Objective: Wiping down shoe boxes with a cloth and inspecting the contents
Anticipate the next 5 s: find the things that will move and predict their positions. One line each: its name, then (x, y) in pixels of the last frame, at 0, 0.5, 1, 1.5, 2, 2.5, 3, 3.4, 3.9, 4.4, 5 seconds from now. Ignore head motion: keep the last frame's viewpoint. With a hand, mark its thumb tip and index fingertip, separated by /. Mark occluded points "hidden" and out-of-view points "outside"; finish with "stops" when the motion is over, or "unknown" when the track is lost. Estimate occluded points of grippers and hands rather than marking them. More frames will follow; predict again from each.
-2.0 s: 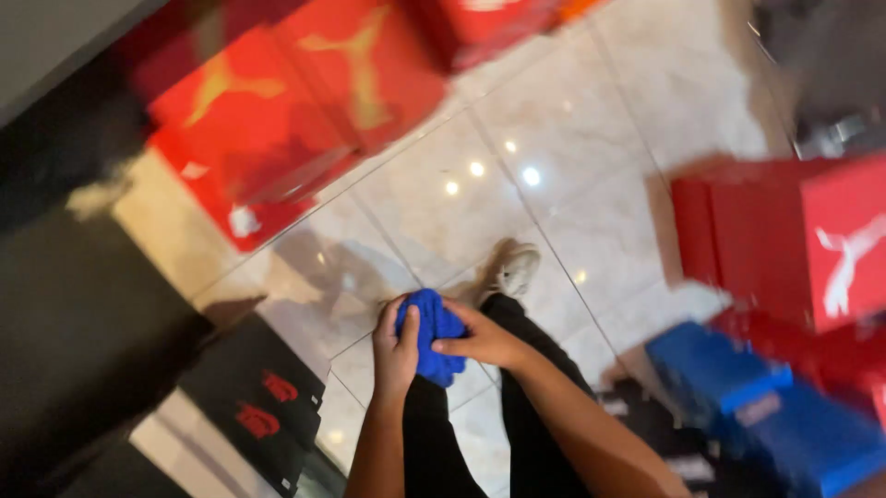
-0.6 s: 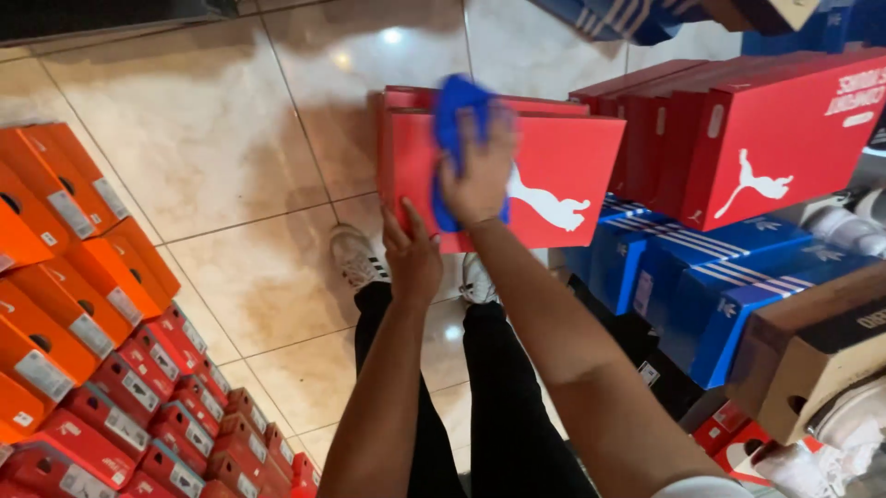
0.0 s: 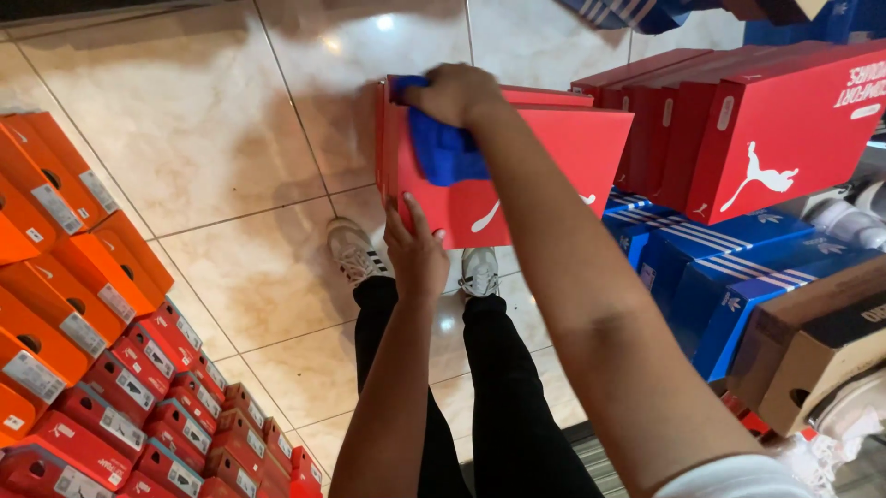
blue cloth: (440, 142) (585, 130) (636, 166) (548, 261) (476, 298) (442, 155) (685, 247) (632, 327) (443, 335) (520, 264) (780, 431)
red Puma shoe box: (507, 174) (510, 175) (518, 182) (518, 178) (520, 180) (524, 172) (533, 178) (509, 238) (522, 245) (513, 248) (537, 212)
left hand: (439, 230)/(406, 197) (432, 227)/(402, 193) (434, 229)/(407, 187) (434, 228)/(406, 187) (438, 226)/(393, 183) (435, 224)/(400, 192) (419, 241)/(379, 208) (401, 302)/(381, 273) (403, 303)/(391, 276) (400, 306)/(389, 279) (382, 249)/(409, 240)
right hand: (408, 90)/(432, 101) (594, 92)/(603, 74) (635, 148)/(620, 143) (519, 245)/(512, 230) (473, 281)/(466, 258) (450, 159)/(450, 131) (647, 226)/(718, 177) (636, 309)/(627, 279) (428, 349)/(421, 318) (520, 252)/(532, 230) (722, 387)/(682, 393)

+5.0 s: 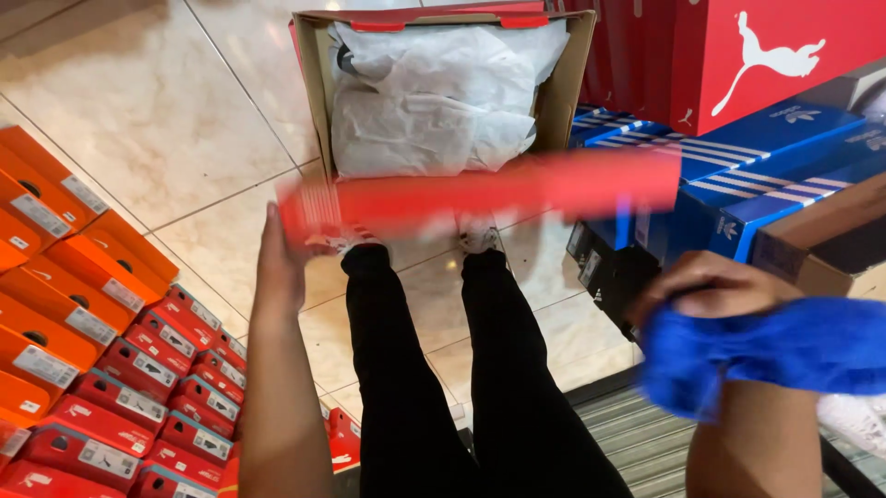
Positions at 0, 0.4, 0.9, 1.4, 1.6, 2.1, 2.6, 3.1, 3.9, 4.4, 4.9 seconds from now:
blue cloth: (748, 353) (556, 151) (536, 222) (483, 359) (421, 389) (295, 413) (190, 371) (175, 346) (63, 334) (96, 353) (157, 338)
red Puma shoe box: (450, 131) (442, 93) (386, 162) (339, 387) (289, 421) (166, 421) (51, 366) (49, 323) outside outside outside
left hand: (277, 204)/(320, 191) (321, 127)/(311, 139) (283, 219)/(261, 201) (308, 443)/(296, 439) (271, 472)/(269, 473) (122, 462)/(118, 457) outside outside outside (8, 378)/(4, 379) (153, 347)/(153, 341)
right hand: (672, 307)/(635, 320) (564, 89)/(566, 84) (513, 185)/(521, 141) (439, 352)/(436, 307) (386, 387)/(385, 346) (272, 403)/(275, 380) (166, 356)/(169, 347) (162, 332)/(167, 323) (70, 343)/(49, 331) (69, 340)/(84, 343) (173, 356)/(167, 312)

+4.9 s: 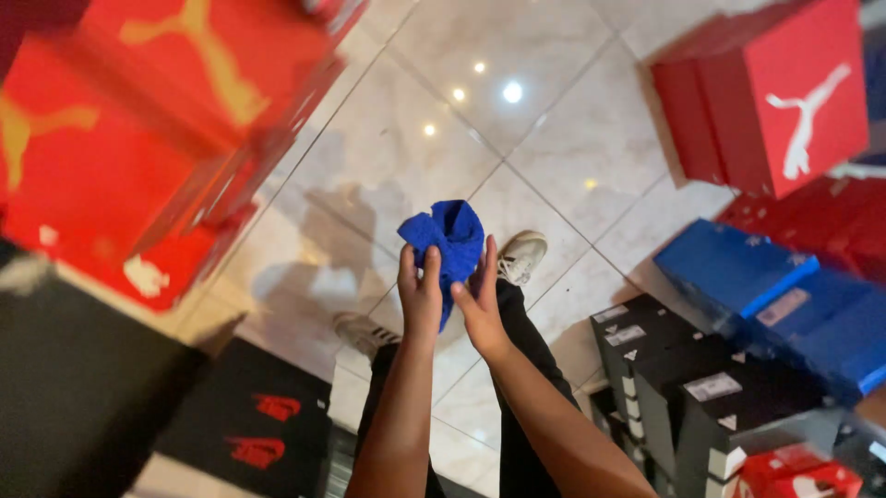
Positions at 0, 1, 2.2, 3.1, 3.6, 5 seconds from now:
blue cloth: (447, 246) (806, 193) (789, 103) (729, 232) (659, 168) (660, 112)
red Puma shoe box: (800, 100) (800, 100) (818, 129) (800, 136) (813, 141) (812, 132)
left hand: (437, 251)/(425, 238) (713, 171)/(706, 158) (748, 91)/(716, 78) (733, 85)/(707, 79) (740, 92)/(708, 86) (669, 85)/(656, 91)
right hand: (449, 283)/(491, 239) (797, 209)/(853, 205) (823, 69)/(798, 76) (749, 211)/(727, 211) (656, 133)/(638, 131) (816, 139)/(850, 139)

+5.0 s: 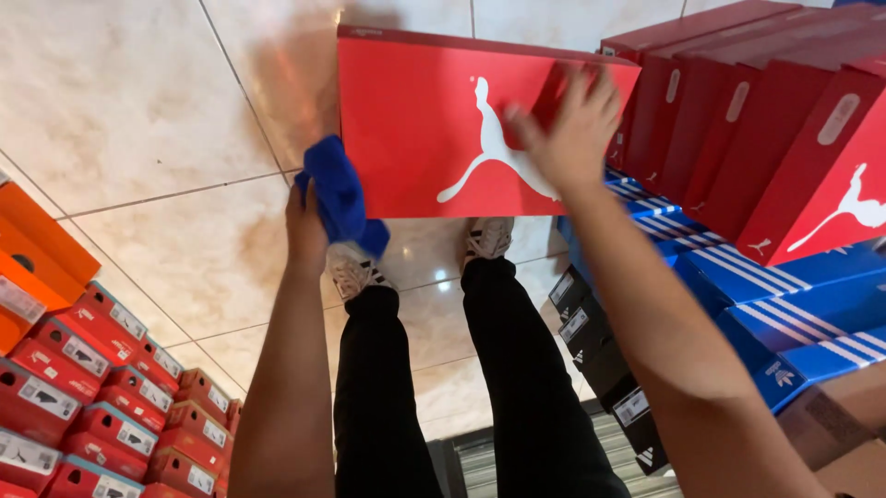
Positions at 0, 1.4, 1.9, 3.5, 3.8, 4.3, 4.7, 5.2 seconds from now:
blue cloth: (336, 194) (477, 257) (475, 239) (443, 272) outside (618, 161) (615, 215) (515, 382)
red Puma shoe box: (478, 127) (492, 209) (483, 176) (522, 236) (540, 243) (513, 133) (483, 171) (347, 445)
left hand: (309, 174)/(317, 172) (383, 302)/(380, 289) (358, 238)/(337, 236) (372, 275)/(368, 264) (372, 279)/(370, 246) (399, 130)/(356, 129) (369, 182)/(344, 164) (269, 493)/(269, 467)
right hand: (503, 112)/(564, 54) (486, 289)/(484, 264) (490, 266)/(485, 239) (452, 301)/(454, 283) (830, 470)/outside (629, 120)/(617, 126) (621, 173)/(593, 179) (494, 378)/(496, 341)

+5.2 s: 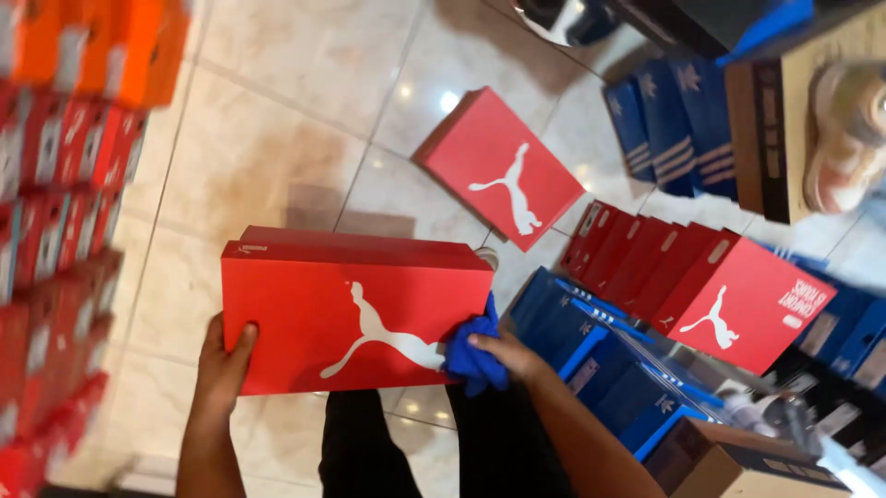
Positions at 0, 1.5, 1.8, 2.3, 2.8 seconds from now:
blue cloth: (475, 354) outside outside outside outside
red Puma shoe box: (357, 313) outside outside outside outside
left hand: (250, 320)/(244, 306) outside outside outside outside
right hand: (469, 338)/(469, 322) outside outside outside outside

